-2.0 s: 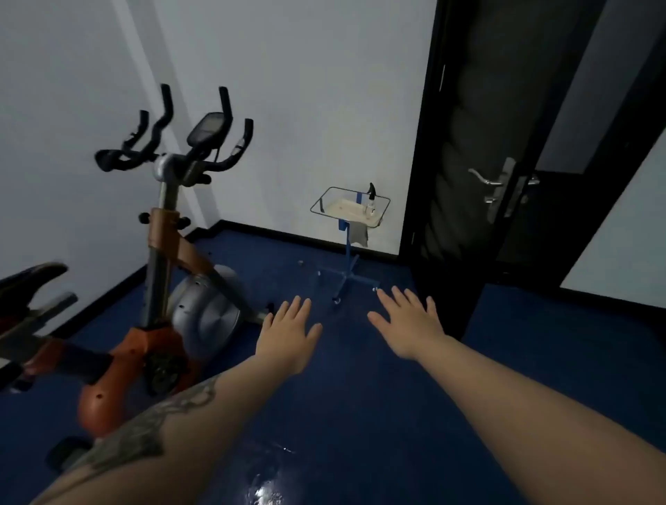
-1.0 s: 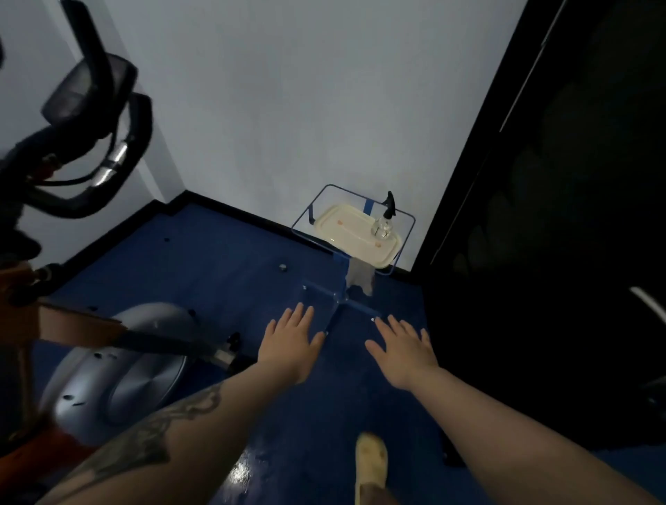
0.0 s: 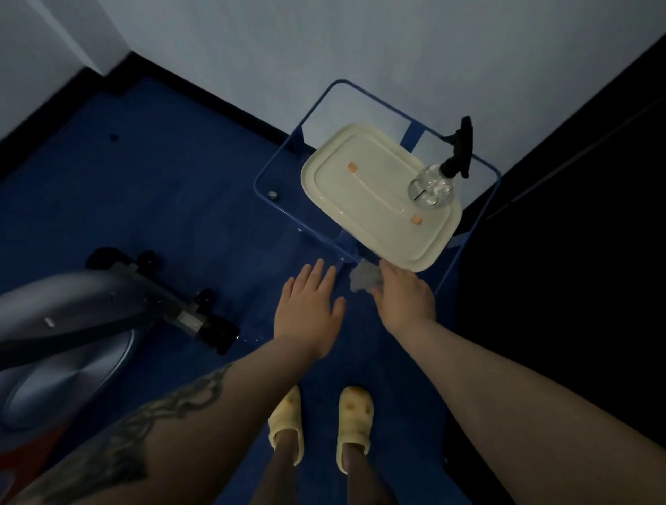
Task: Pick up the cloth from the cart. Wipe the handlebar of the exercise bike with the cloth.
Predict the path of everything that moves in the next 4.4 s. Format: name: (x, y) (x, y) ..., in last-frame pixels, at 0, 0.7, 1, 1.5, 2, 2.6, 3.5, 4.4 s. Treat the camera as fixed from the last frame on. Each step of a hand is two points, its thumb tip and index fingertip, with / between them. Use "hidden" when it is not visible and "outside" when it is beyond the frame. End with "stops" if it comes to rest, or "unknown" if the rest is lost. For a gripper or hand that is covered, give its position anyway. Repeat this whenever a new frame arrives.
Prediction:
gray cloth: (365, 276) (286, 249) outside hidden hidden hidden hidden hidden
left hand: (341, 291)/(330, 259) (151, 282)/(111, 221) unknown
right hand: (374, 282)/(382, 260) (284, 227)/(296, 237) unknown

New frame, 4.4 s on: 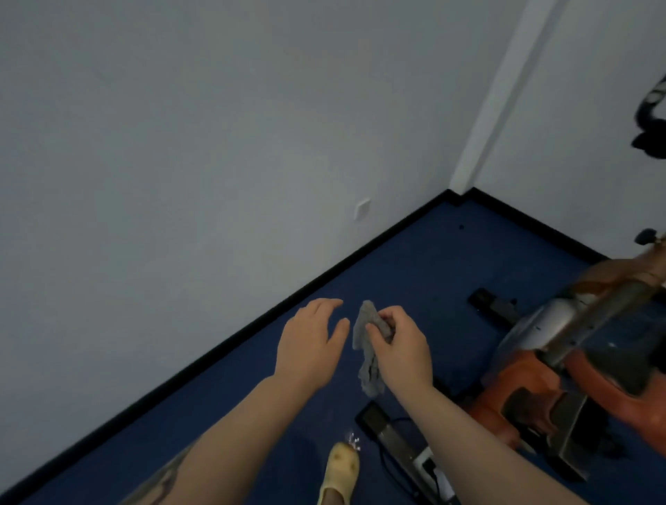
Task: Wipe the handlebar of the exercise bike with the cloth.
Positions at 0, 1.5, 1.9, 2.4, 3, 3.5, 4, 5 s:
gray cloth: (369, 344) (622, 158) outside outside outside outside (664, 120) outside
left hand: (346, 317)/(341, 297) (612, 114)/(625, 110) (654, 105)/(664, 105) outside outside outside (656, 120)/outside outside
right hand: (371, 321)/(374, 324) (665, 139)/outside outside outside outside outside outside outside

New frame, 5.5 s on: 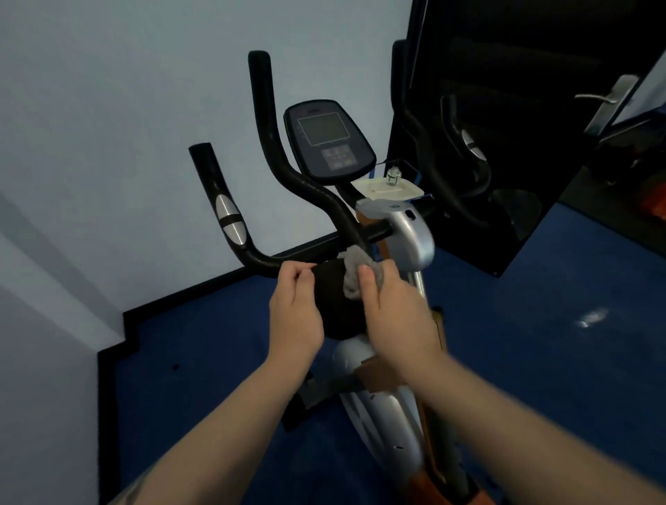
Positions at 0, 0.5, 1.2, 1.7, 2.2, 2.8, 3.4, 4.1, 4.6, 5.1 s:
gray cloth: (356, 271) (394, 270) (343, 212) (370, 245) (329, 191) (278, 158) (254, 110) (269, 48) (245, 62) (265, 82)
left hand: (305, 270)/(322, 274) (305, 271)/(321, 264) (318, 231)/(322, 218) (321, 230)/(321, 188) (271, 149)/(283, 129) (243, 133)/(236, 158) (239, 129)/(230, 155) stops
right hand: (366, 263)/(370, 276) (404, 260)/(401, 286) (340, 217)/(352, 219) (361, 256)/(372, 262) (318, 183)/(335, 183) (274, 166)/(286, 162) (249, 106)/(262, 106) (261, 52)/(272, 51) (234, 48)/(235, 54) (274, 46)/(257, 55)

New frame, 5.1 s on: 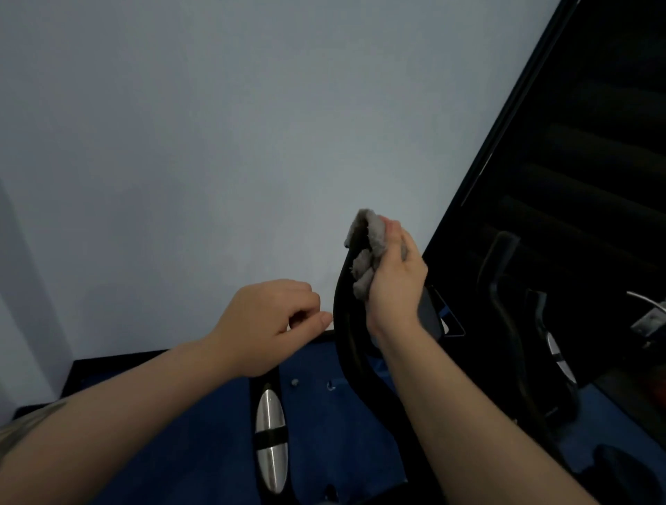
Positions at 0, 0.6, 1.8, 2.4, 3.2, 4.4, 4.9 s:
gray cloth: (367, 250) (358, 302) (333, 289) (365, 355) (396, 409) (440, 482) outside
left hand: (327, 311)/(297, 328) (324, 308)/(292, 326) (310, 297)/(290, 325) (314, 297)/(296, 320) (345, 354)/(357, 348) (418, 434)/(421, 406) (414, 428)/(421, 410)
right hand: (392, 219)/(369, 222) (367, 268)/(350, 268) (323, 283)/(329, 279) (366, 343)/(358, 354) (392, 401)/(387, 373) (422, 492)/(432, 455) outside

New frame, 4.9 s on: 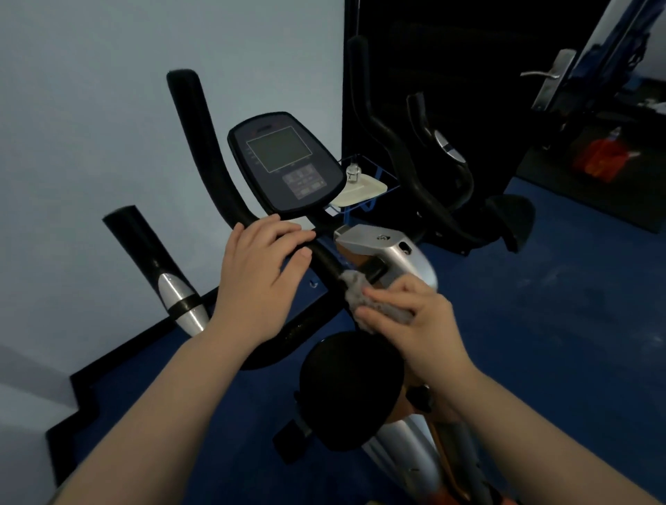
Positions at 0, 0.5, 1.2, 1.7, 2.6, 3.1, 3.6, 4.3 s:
gray cloth: (367, 300) (390, 283) (334, 250) (270, 341) (180, 316) (167, 292) (135, 219) (210, 338)
left hand: (302, 243)/(314, 232) (307, 246)/(316, 233) (271, 226)/(291, 217) (153, 229)/(166, 204) (133, 231)/(166, 208) (125, 226)/(162, 213) (64, 222)/(111, 202) (180, 270)/(203, 277)
right hand: (357, 315)/(358, 287) (381, 275)/(382, 265) (309, 248)/(308, 236) (250, 340)/(234, 335) (177, 303)/(200, 303) (161, 285)/(178, 279) (143, 186)/(133, 212) (216, 324)/(229, 333)

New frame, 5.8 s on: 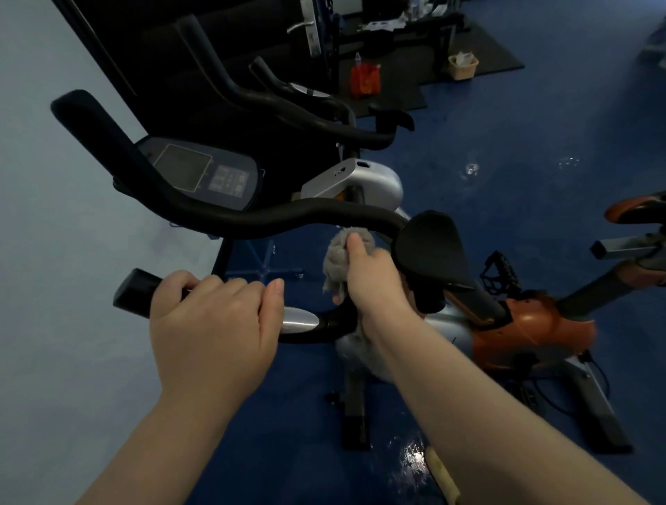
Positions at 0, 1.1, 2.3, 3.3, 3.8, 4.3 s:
gray cloth: (343, 262) (253, 313) (358, 298) (348, 266) (344, 293) (497, 434)
left hand: (264, 270)/(245, 319) (173, 283)/(168, 250) (203, 275)/(232, 257) (248, 269)/(252, 298) (255, 289)/(258, 298) (480, 442)/(463, 374)
right hand: (348, 234)/(342, 255) (254, 318)/(261, 302) (245, 288)/(250, 292) (332, 265)/(345, 256) (340, 302)/(342, 278) (509, 454)/(518, 432)

